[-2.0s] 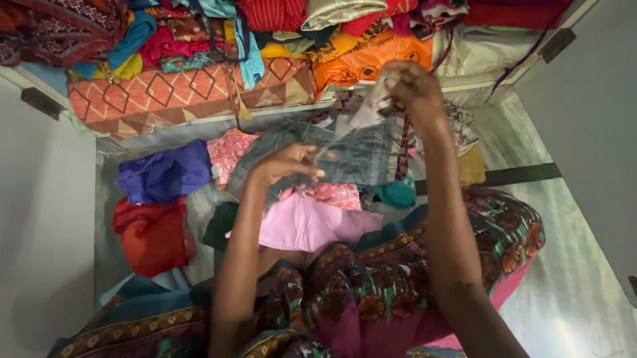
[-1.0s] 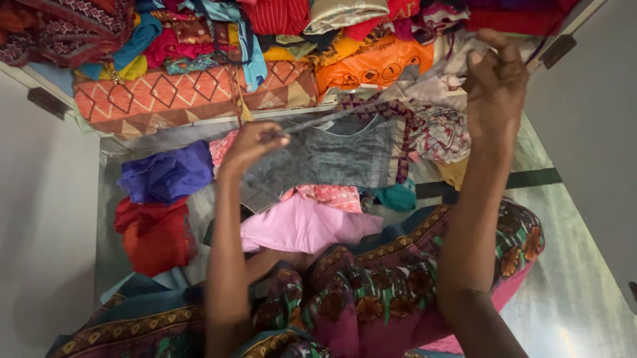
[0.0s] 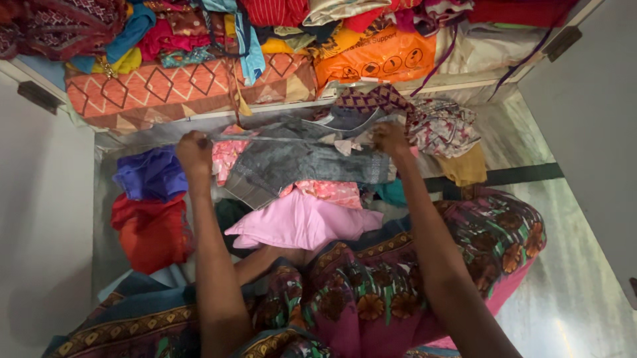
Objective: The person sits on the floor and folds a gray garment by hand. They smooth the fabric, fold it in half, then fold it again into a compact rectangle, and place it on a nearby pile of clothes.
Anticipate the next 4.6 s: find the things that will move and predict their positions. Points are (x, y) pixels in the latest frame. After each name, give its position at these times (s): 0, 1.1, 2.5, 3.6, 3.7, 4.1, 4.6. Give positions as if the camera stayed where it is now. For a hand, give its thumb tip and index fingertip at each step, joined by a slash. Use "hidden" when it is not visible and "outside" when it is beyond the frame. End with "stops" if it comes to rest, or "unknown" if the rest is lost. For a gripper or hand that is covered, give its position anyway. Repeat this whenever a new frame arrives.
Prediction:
left hand: (206, 139)/(205, 136) (243, 137)/(242, 132) (247, 134)/(244, 130) (294, 135)/(292, 130) (302, 136)/(301, 132) (304, 132)/(304, 125) (305, 148)/(305, 144)
right hand: (368, 133)/(370, 126) (387, 125)/(386, 110) (344, 149)/(344, 138) (299, 143)/(301, 112) (299, 146)/(297, 118) (322, 141)/(329, 134) (345, 137)/(349, 135)

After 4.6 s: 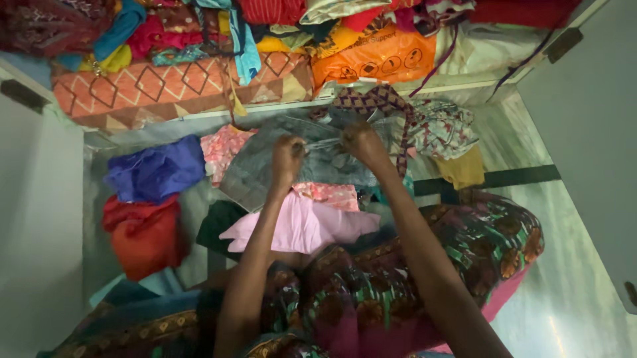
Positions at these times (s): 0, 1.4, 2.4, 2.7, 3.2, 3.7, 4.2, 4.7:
left hand: (303, 149)/(303, 145) (320, 127)/(322, 120) (319, 187)/(324, 180) (319, 162)/(324, 158) (320, 148)/(316, 129) (327, 162)/(330, 143) (317, 159)/(320, 143) (294, 146)/(295, 138)
right hand: (343, 138)/(347, 136) (348, 149)/(347, 136) (350, 140)/(351, 132) (345, 136)/(341, 132) (324, 157)/(316, 145) (346, 140)/(344, 139) (354, 136)/(353, 133) (318, 188)/(329, 184)

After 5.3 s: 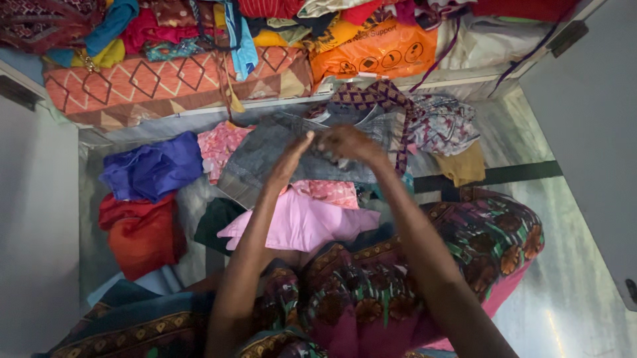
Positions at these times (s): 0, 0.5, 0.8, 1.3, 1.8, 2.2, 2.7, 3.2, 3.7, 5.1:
left hand: (309, 139)/(315, 135) (308, 153)/(312, 146) (314, 159)/(318, 136) (306, 156)/(314, 145) (298, 151)/(306, 143) (312, 161)/(315, 136) (312, 157)/(313, 147) (303, 127)/(302, 113) (332, 177)/(332, 155) (305, 154)/(315, 130)
right hand: (326, 146)/(326, 147) (348, 146)/(351, 142) (353, 150)/(350, 131) (320, 162)/(326, 154) (353, 149)/(347, 132) (347, 161)/(345, 142) (330, 158)/(325, 142) (329, 124)/(328, 120) (352, 129)/(354, 124) (329, 159)/(328, 149)

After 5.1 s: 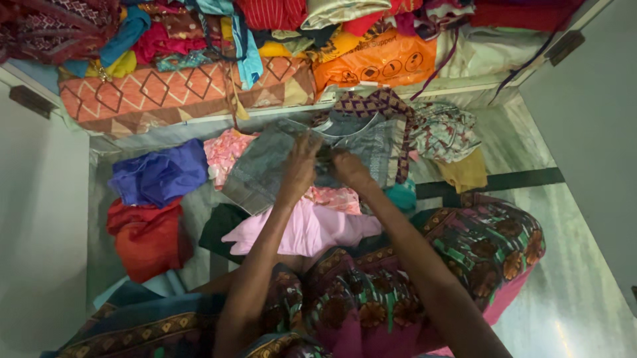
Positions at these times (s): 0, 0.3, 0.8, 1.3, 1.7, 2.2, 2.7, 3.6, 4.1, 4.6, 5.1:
left hand: (308, 162)/(317, 138) (313, 150)/(313, 133) (318, 160)/(305, 151) (330, 163)/(321, 140) (329, 172)/(317, 149) (308, 161)/(314, 138) (314, 160)/(307, 146) (320, 172)/(324, 151) (322, 188)/(322, 154) (297, 158)/(302, 143) (236, 173)/(231, 176)
right hand: (331, 166)/(330, 157) (326, 167)/(324, 158) (325, 160)/(328, 156) (328, 172)/(325, 149) (355, 148)/(357, 128) (335, 170)/(332, 160) (345, 151)/(339, 143) (347, 164)/(340, 152) (369, 150)/(372, 134) (348, 156)/(348, 137) (311, 180)/(313, 155)

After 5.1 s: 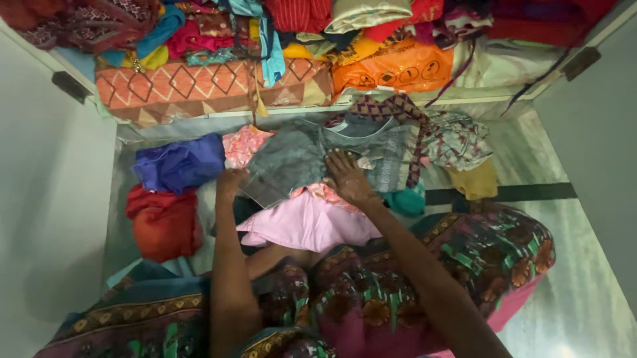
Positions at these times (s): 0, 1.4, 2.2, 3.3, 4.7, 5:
gray blouse with tie strings: (320, 157) (336, 153) (348, 148) (353, 152) (319, 169) (314, 171)
left hand: (251, 169)/(247, 171) (289, 133)/(259, 104) (342, 128)/(331, 111) (332, 175)/(324, 150) (286, 178)/(289, 166) (269, 154)/(276, 153)
right hand: (324, 180)/(327, 156) (388, 119)/(387, 108) (363, 141)/(360, 132) (324, 169)/(331, 148) (365, 149)/(379, 126) (355, 135)/(379, 116)

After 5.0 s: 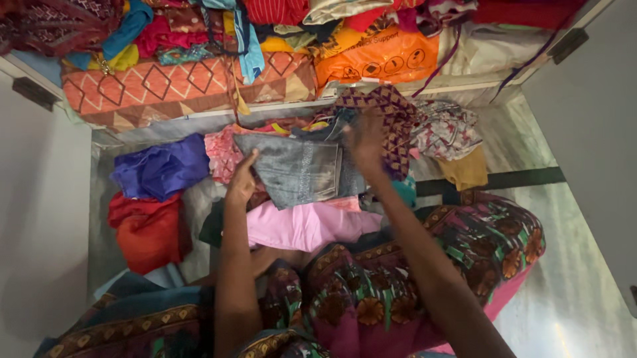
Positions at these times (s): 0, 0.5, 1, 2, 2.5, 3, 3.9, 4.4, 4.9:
gray blouse with tie strings: (304, 167) (304, 167) (304, 164) (338, 154) (339, 151) (344, 149) (340, 151) (341, 161) (315, 112)
left hand: (255, 152)/(263, 150) (255, 149)/(253, 147) (270, 164)/(268, 160) (354, 160)/(347, 138) (356, 189)/(350, 162) (355, 188)/(354, 168) (354, 178)/(350, 161) (339, 172)/(323, 163) (318, 138)/(303, 116)
right hand: (344, 128)/(368, 107) (303, 175)/(304, 150) (304, 160)/(308, 139) (357, 131)/(361, 121) (361, 125)/(375, 107) (323, 165)/(320, 144) (358, 116)/(368, 97) (362, 109)/(362, 112) (332, 101)/(332, 87)

